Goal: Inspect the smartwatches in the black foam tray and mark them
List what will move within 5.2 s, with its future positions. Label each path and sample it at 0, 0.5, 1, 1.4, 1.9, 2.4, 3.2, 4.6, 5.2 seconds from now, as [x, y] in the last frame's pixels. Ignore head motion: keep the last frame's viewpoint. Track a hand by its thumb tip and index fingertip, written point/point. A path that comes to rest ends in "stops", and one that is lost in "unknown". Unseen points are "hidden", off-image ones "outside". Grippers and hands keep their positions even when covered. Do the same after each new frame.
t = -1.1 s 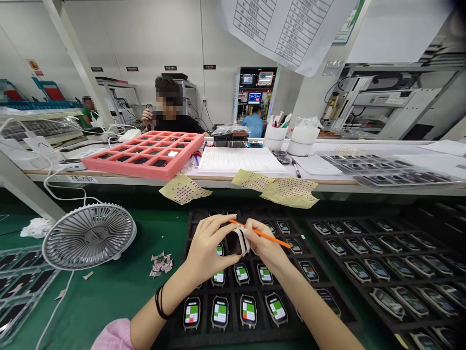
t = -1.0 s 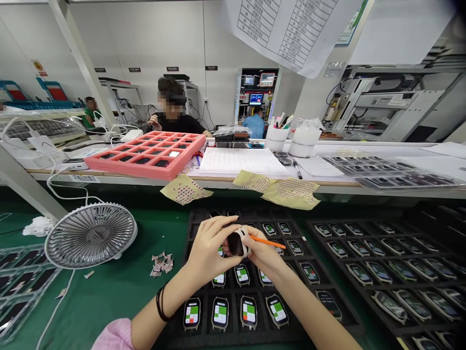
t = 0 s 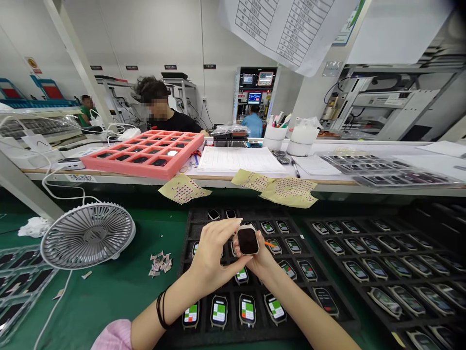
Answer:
orange stick tool: [267, 243] [253, 238] [266, 217] [250, 216] [239, 219] [231, 221] [246, 224] hidden [250, 219]
silver smartwatch: [248, 240] [205, 218] [202, 210] [199, 215] stops
silver smartwatch: [246, 240] [247, 240] [253, 218] [246, 212] [246, 212] [246, 213] hidden hidden hidden
silver smartwatch: hidden [216, 230] [216, 230] [216, 230] [216, 230] [215, 229] [219, 213] [224, 220] [224, 220]
silver smartwatch: hidden [233, 229] [233, 229] [233, 229] [233, 229] [232, 227] [238, 217] [239, 223] [241, 223]
left hand: [247, 251]/[244, 224] [214, 228]/[190, 202] [208, 213]/[204, 200] [202, 218]/[206, 213] [213, 231]/[217, 224] [214, 237]/[217, 226] [224, 215]/[220, 204] [227, 214]/[226, 213] [226, 215]/[226, 213]
right hand: [257, 229]/[236, 236] [258, 231]/[235, 237] [248, 208]/[247, 217] [243, 205]/[246, 209] [232, 217]/[235, 220] [226, 222]/[228, 221] [237, 218]/[236, 210] [241, 221]/[238, 216] [241, 222]/[239, 218]

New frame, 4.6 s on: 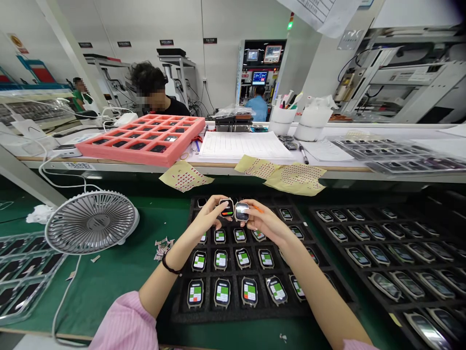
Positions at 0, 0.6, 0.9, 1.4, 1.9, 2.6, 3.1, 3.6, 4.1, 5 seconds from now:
silver smartwatch: [226, 208] [227, 209] [226, 210] [225, 208] [225, 210] [226, 210] [227, 211] [226, 213] [229, 213] [226, 218]
silver smartwatch: [242, 211] [244, 212] [246, 213] [246, 213] [244, 212] [245, 213] [245, 212] [250, 211] [249, 211] [252, 215]
left hand: [229, 203]/[229, 201] [229, 204]/[229, 202] [228, 205]/[229, 202] [227, 204]/[228, 201] [228, 206]/[228, 201] [232, 212]/[229, 203] [235, 216]/[231, 203] [231, 205]/[230, 205] [236, 212]/[233, 206] [234, 206]/[229, 212]
right hand: [244, 209]/[240, 204] [244, 210]/[242, 206] [247, 208]/[242, 205] [249, 211]/[244, 205] [246, 219]/[242, 205] [246, 211]/[242, 204] [244, 217]/[242, 205] [248, 205]/[246, 204] [246, 210]/[245, 204] [247, 205]/[246, 206]

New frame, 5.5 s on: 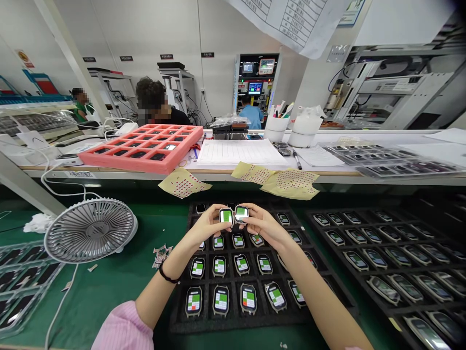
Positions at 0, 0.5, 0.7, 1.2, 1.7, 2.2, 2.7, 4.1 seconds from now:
silver smartwatch: [241, 214] [245, 214] [245, 216] [244, 212] [246, 212] [242, 219] [241, 223] [239, 220]
left hand: [234, 222]/[228, 211] [228, 211]/[229, 208] [227, 209]/[229, 211] [232, 216]/[231, 208] [230, 214]/[229, 208] [237, 229]/[237, 208] [230, 229]/[239, 214] [229, 228]/[234, 208]
right hand: [242, 218]/[239, 207] [246, 208]/[241, 207] [246, 207]/[242, 208] [243, 215]/[241, 205] [242, 217]/[243, 206] [241, 211]/[234, 211] [236, 216]/[230, 207] [259, 205]/[251, 207]

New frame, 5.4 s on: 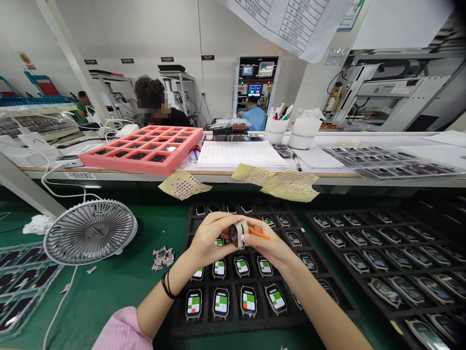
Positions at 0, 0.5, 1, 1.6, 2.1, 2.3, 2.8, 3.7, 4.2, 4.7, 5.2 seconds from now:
orange stick tool: [256, 232] [256, 230] [304, 229] [300, 242] [296, 241] [292, 240] [304, 249] [264, 228] [266, 221] [271, 228] [267, 235]
silver smartwatch: [234, 234] [232, 233] [232, 229] [232, 229] [233, 227] [232, 227] [234, 228] [226, 222] [230, 223] [235, 228] [231, 226]
silver smartwatch: [243, 232] [242, 231] [241, 227] [241, 227] [240, 225] [240, 225] [243, 225] [234, 218] [239, 217] [243, 226] [238, 224]
left hand: [239, 237]/[243, 219] [238, 236]/[241, 216] [237, 234]/[234, 210] [237, 233]/[236, 210] [238, 233]/[235, 207] [238, 233]/[236, 207] [237, 231]/[233, 205] [228, 213]/[232, 214] [233, 215]/[235, 219] [240, 224]/[240, 224] [235, 222]/[237, 221]
right hand: [240, 239]/[231, 225] [236, 239]/[228, 221] [294, 223]/[271, 228] [281, 235]/[262, 236] [279, 233]/[259, 235] [275, 234]/[255, 236] [278, 234]/[261, 232] [244, 226]/[244, 222] [252, 217]/[246, 214] [253, 230]/[254, 235] [245, 230]/[244, 230]

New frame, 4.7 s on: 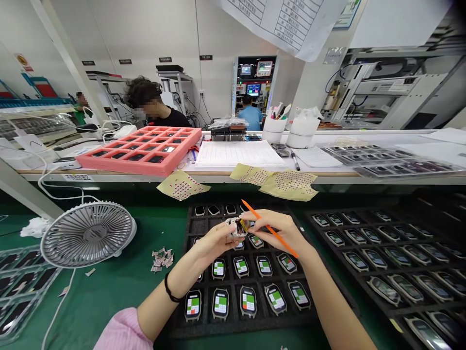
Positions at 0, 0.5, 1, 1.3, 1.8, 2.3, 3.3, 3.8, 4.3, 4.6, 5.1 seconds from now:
orange stick tool: [269, 228] [265, 235] [265, 238] [266, 241] [274, 238] [266, 229] [267, 242] [250, 236] [260, 236] [272, 217] [348, 206]
silver smartwatch: [233, 228] [229, 226] [228, 226] [227, 226] [228, 226] [234, 233] [251, 252] [210, 235] [230, 240] [239, 217] [260, 200]
silver smartwatch: [242, 227] [236, 224] [236, 224] [236, 224] [238, 225] [243, 231] [248, 239] [251, 244] [239, 237] [250, 217] hidden
left hand: [238, 224]/[238, 224] [233, 222]/[235, 221] [231, 223]/[234, 224] [231, 223]/[236, 221] [232, 226]/[238, 216] [240, 240]/[240, 218] [251, 258]/[255, 237] [225, 244]/[208, 220] [237, 245]/[244, 223] [255, 227]/[250, 208] [265, 209]/[262, 195]
right hand: [252, 230]/[252, 236] [243, 231]/[242, 231] [244, 233]/[242, 235] [246, 231]/[242, 236] [252, 231]/[252, 233] [241, 231]/[254, 231] [262, 251]/[240, 241] [264, 246]/[242, 244] [239, 237]/[242, 238] [251, 208]/[253, 223] [326, 190]/[317, 208]

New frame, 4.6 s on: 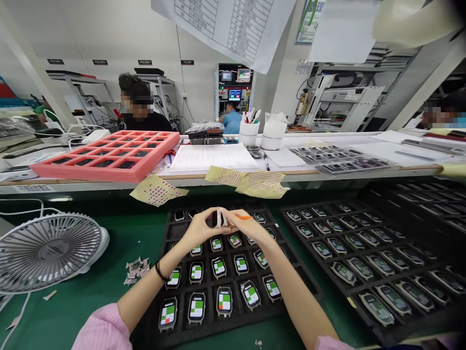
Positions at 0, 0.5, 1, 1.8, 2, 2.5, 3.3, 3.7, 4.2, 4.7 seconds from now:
orange stick tool: [242, 217] [305, 201] [306, 205] [250, 211] [248, 215] [246, 219] [238, 209] [239, 208] [238, 210] [235, 211]
silver smartwatch: [215, 219] [239, 201] hidden hidden hidden hidden hidden hidden hidden hidden
silver smartwatch: [229, 222] [229, 222] [229, 222] [229, 222] [229, 223] [220, 211] [201, 211] [202, 209] [201, 214] [201, 218]
silver smartwatch: [246, 220] [246, 220] [246, 220] [246, 220] [245, 220] [243, 213] [224, 208] [225, 207] [223, 210] [221, 215]
left hand: [229, 228]/[225, 210] [244, 210]/[241, 196] unknown
right hand: [223, 210]/[226, 224] [287, 188]/[283, 205] [285, 194]/[289, 214] [248, 214]/[248, 214] [242, 215]/[244, 213] [243, 206]/[238, 210] [221, 218]/[221, 202] [222, 217]/[222, 201] [223, 214]/[220, 203] [222, 211]/[217, 208]

